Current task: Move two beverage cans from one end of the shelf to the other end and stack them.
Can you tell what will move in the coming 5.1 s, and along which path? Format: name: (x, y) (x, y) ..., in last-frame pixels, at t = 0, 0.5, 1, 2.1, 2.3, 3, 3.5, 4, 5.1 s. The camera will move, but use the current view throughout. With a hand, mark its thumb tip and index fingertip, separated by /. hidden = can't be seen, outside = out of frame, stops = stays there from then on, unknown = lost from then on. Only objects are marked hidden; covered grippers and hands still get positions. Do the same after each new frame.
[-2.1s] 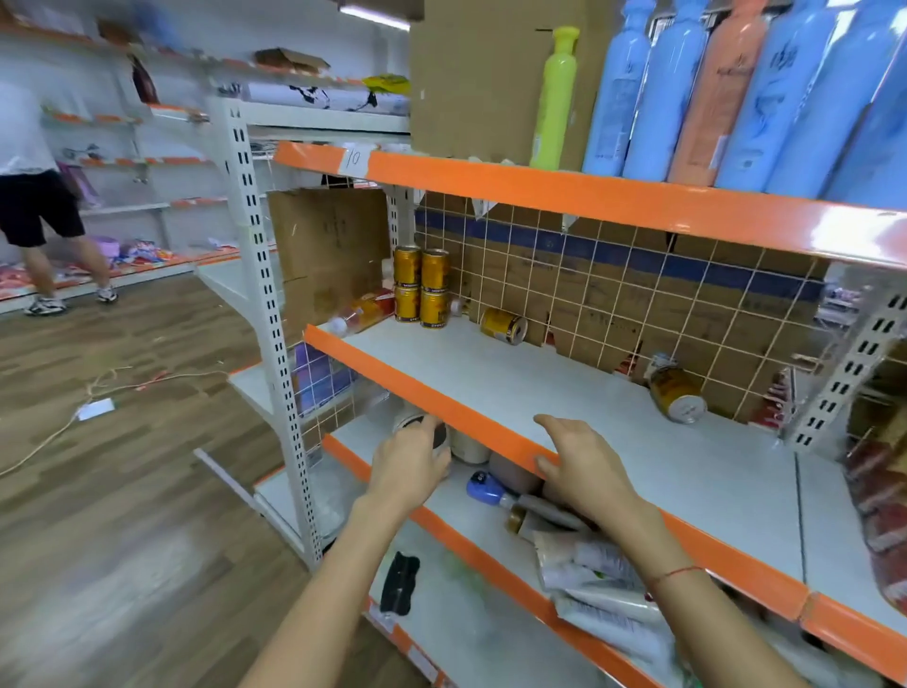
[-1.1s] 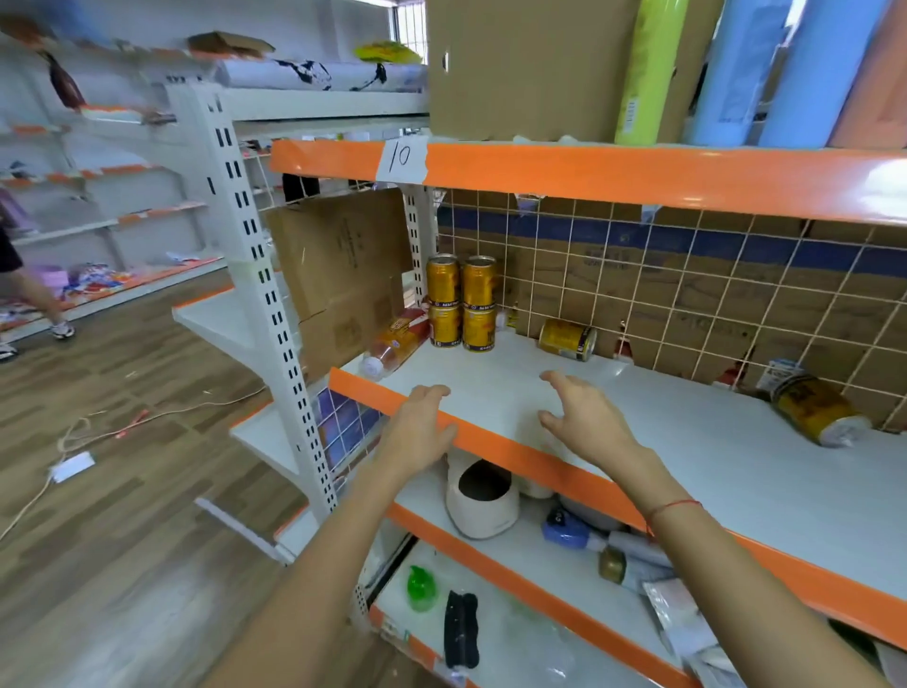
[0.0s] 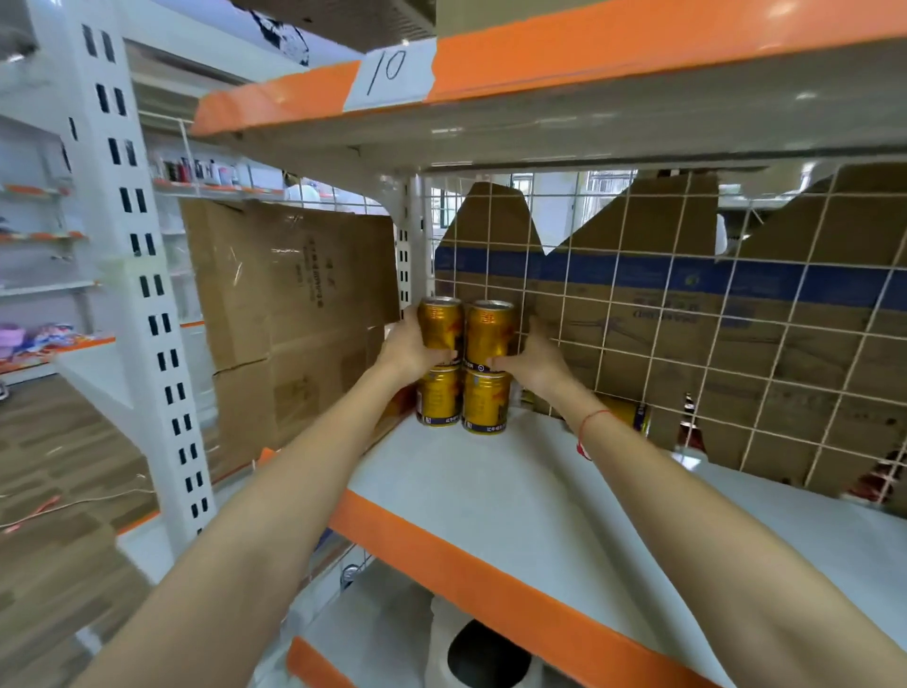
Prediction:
gold beverage can: (441, 329) (442, 329) (441, 338) (469, 433) (470, 434) (490, 450) (557, 497) outside hidden
gold beverage can: (490, 333) (491, 333) (517, 340) (543, 439) (549, 442) (571, 460) (696, 519) outside hidden
left hand: (458, 351)/(428, 309) (462, 345)/(427, 304) (458, 354)/(433, 310) (485, 462)/(463, 394) (478, 468)/(470, 397) (501, 490)/(500, 404) (580, 552)/(562, 425) outside unknown
right hand: (486, 360)/(519, 323) (471, 361)/(502, 329) (496, 368)/(524, 329) (535, 467)/(545, 409) (548, 464)/(545, 409) (571, 483)/(557, 411) (710, 534)/(676, 453) outside unknown

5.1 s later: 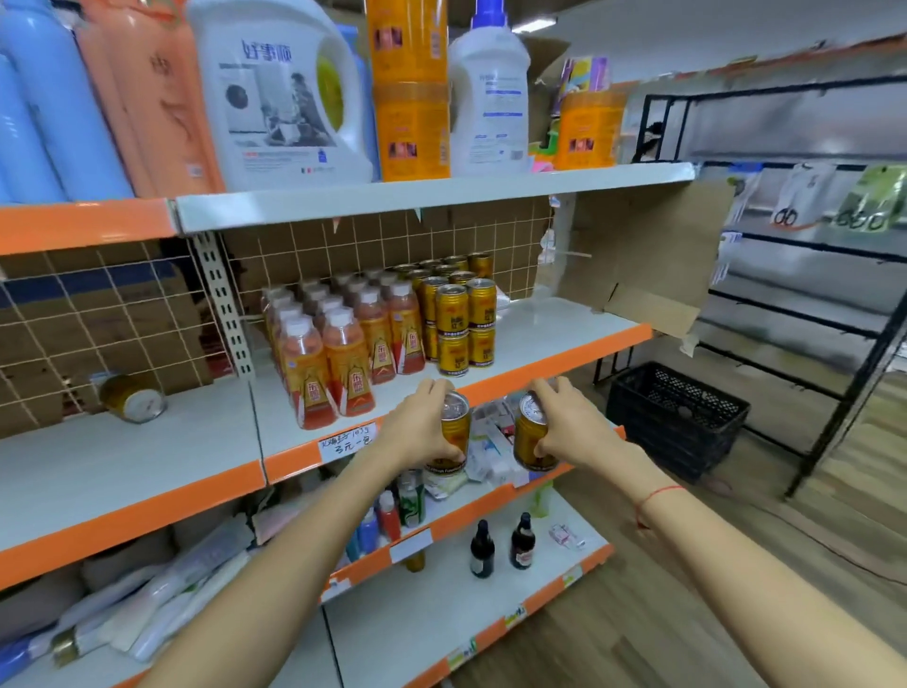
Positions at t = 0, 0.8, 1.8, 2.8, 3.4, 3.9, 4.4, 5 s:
gold beverage can: (449, 433) (525, 337) (508, 329) (484, 320) stops
gold beverage can: (534, 433) (568, 327) (536, 321) (513, 316) (499, 310) stops
left hand: (468, 454)/(452, 387) (539, 352)/(523, 307) (519, 334)/(503, 298) (489, 313)/(481, 293) unknown
right hand: (543, 445)/(534, 397) (567, 340)/(565, 302) (540, 328)/(519, 302) (514, 327)/(510, 302) (497, 322)/(499, 301) stops

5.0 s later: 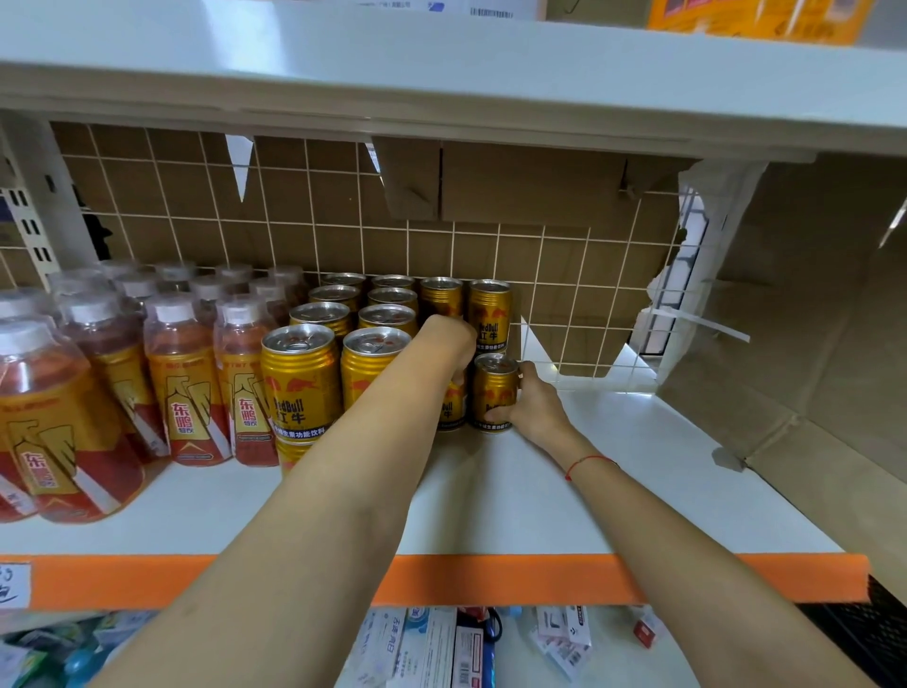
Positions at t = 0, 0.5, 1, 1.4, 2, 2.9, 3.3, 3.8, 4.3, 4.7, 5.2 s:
left hand: (460, 374)/(460, 343) (471, 375)/(479, 348) (459, 447)/(464, 399) (256, 538)/(247, 475) outside outside outside outside outside outside outside
right hand: (482, 415)/(509, 370) (502, 407)/(525, 367) (519, 453)/(529, 404) (363, 525)/(374, 459) outside outside outside outside outside outside outside

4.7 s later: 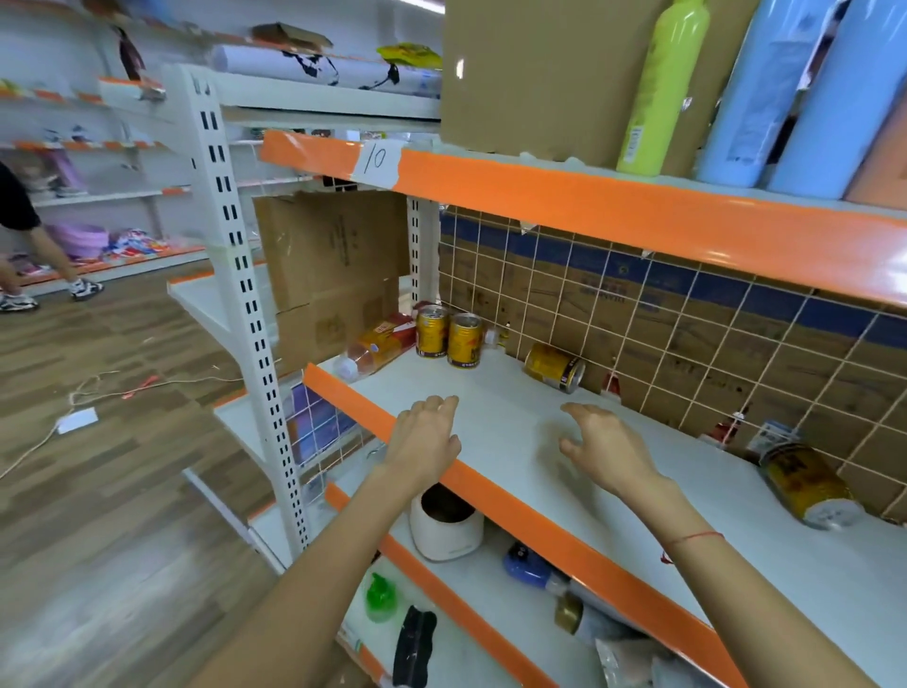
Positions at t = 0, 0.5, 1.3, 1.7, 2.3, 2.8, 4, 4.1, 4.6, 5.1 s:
gold beverage can: (432, 331) (432, 331) (431, 333) (435, 337) (439, 360) (444, 365) (478, 396) (488, 408) (583, 531) outside
gold beverage can: (465, 340) (465, 340) (464, 342) (471, 348) (487, 364) (485, 367) (545, 409) (558, 425) (678, 594) outside
left hand: (453, 426)/(454, 387) (412, 382)/(414, 337) (439, 335)/(431, 300) (438, 328)/(429, 294) (443, 358)/(448, 336) (446, 360)/(458, 338) (485, 408)/(487, 352) (498, 421)/(500, 365) (597, 567)/(612, 483) outside
right hand: (565, 435)/(564, 402) (496, 389)/(505, 362) (456, 354)/(476, 316) (461, 352)/(477, 324) (485, 391)/(493, 338) (470, 380)/(500, 328) (535, 421)/(555, 370) (550, 437)/(569, 381) (653, 605)/(699, 530) outside

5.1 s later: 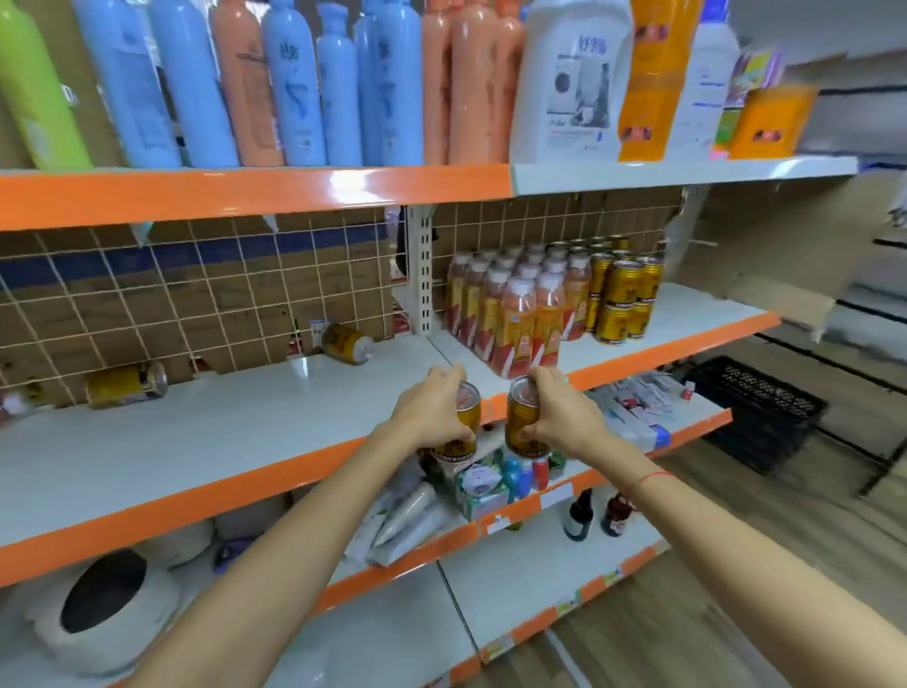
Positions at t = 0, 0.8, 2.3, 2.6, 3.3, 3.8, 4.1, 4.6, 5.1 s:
gold beverage can: (458, 421) (702, 387) (686, 303) (670, 277) (628, 264) stops
gold beverage can: (526, 417) (771, 387) (720, 292) (703, 281) (666, 265) (655, 255) (641, 259) stops
left hand: (478, 437)/(463, 381) (733, 396)/(709, 349) (707, 304)/(683, 277) (689, 278)/(669, 253) (645, 264)/(625, 239) (638, 262)/(617, 238) stops
right hand: (516, 432)/(530, 383) (766, 397)/(774, 352) (721, 300)/(711, 263) (703, 289)/(695, 257) (664, 274)/(654, 249) (655, 262)/(646, 239) (644, 265)/(631, 241) stops

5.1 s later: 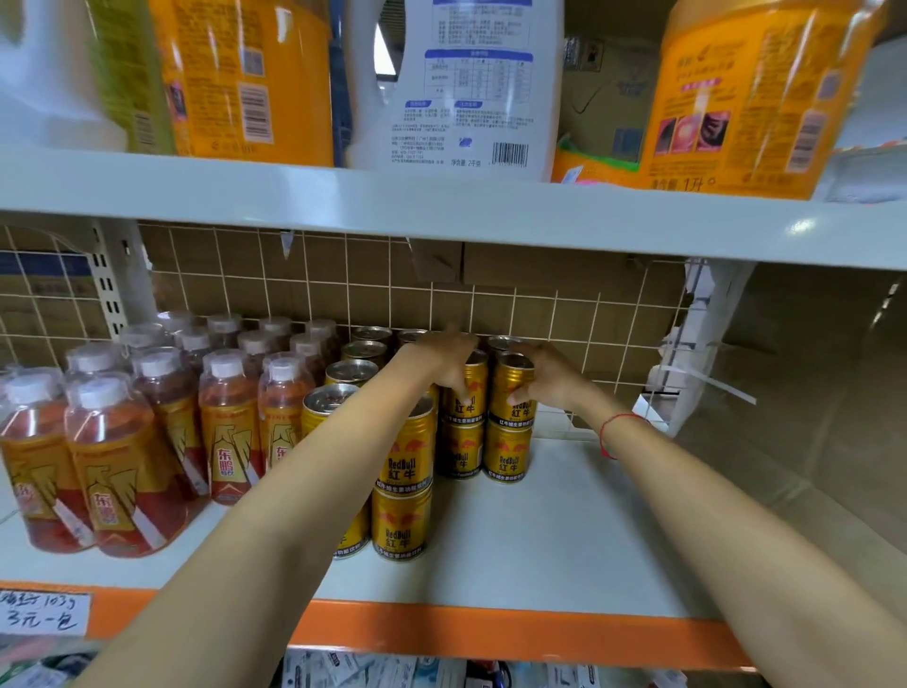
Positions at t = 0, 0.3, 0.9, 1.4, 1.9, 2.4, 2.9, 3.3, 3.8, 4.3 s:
left hand: (468, 401)/(477, 337) (479, 387)/(477, 330) (398, 405)/(382, 352) outside outside outside outside outside outside outside
right hand: (510, 400)/(508, 346) (502, 411)/(512, 342) (447, 426)/(461, 365) (126, 594)/(161, 485) outside outside outside outside outside outside

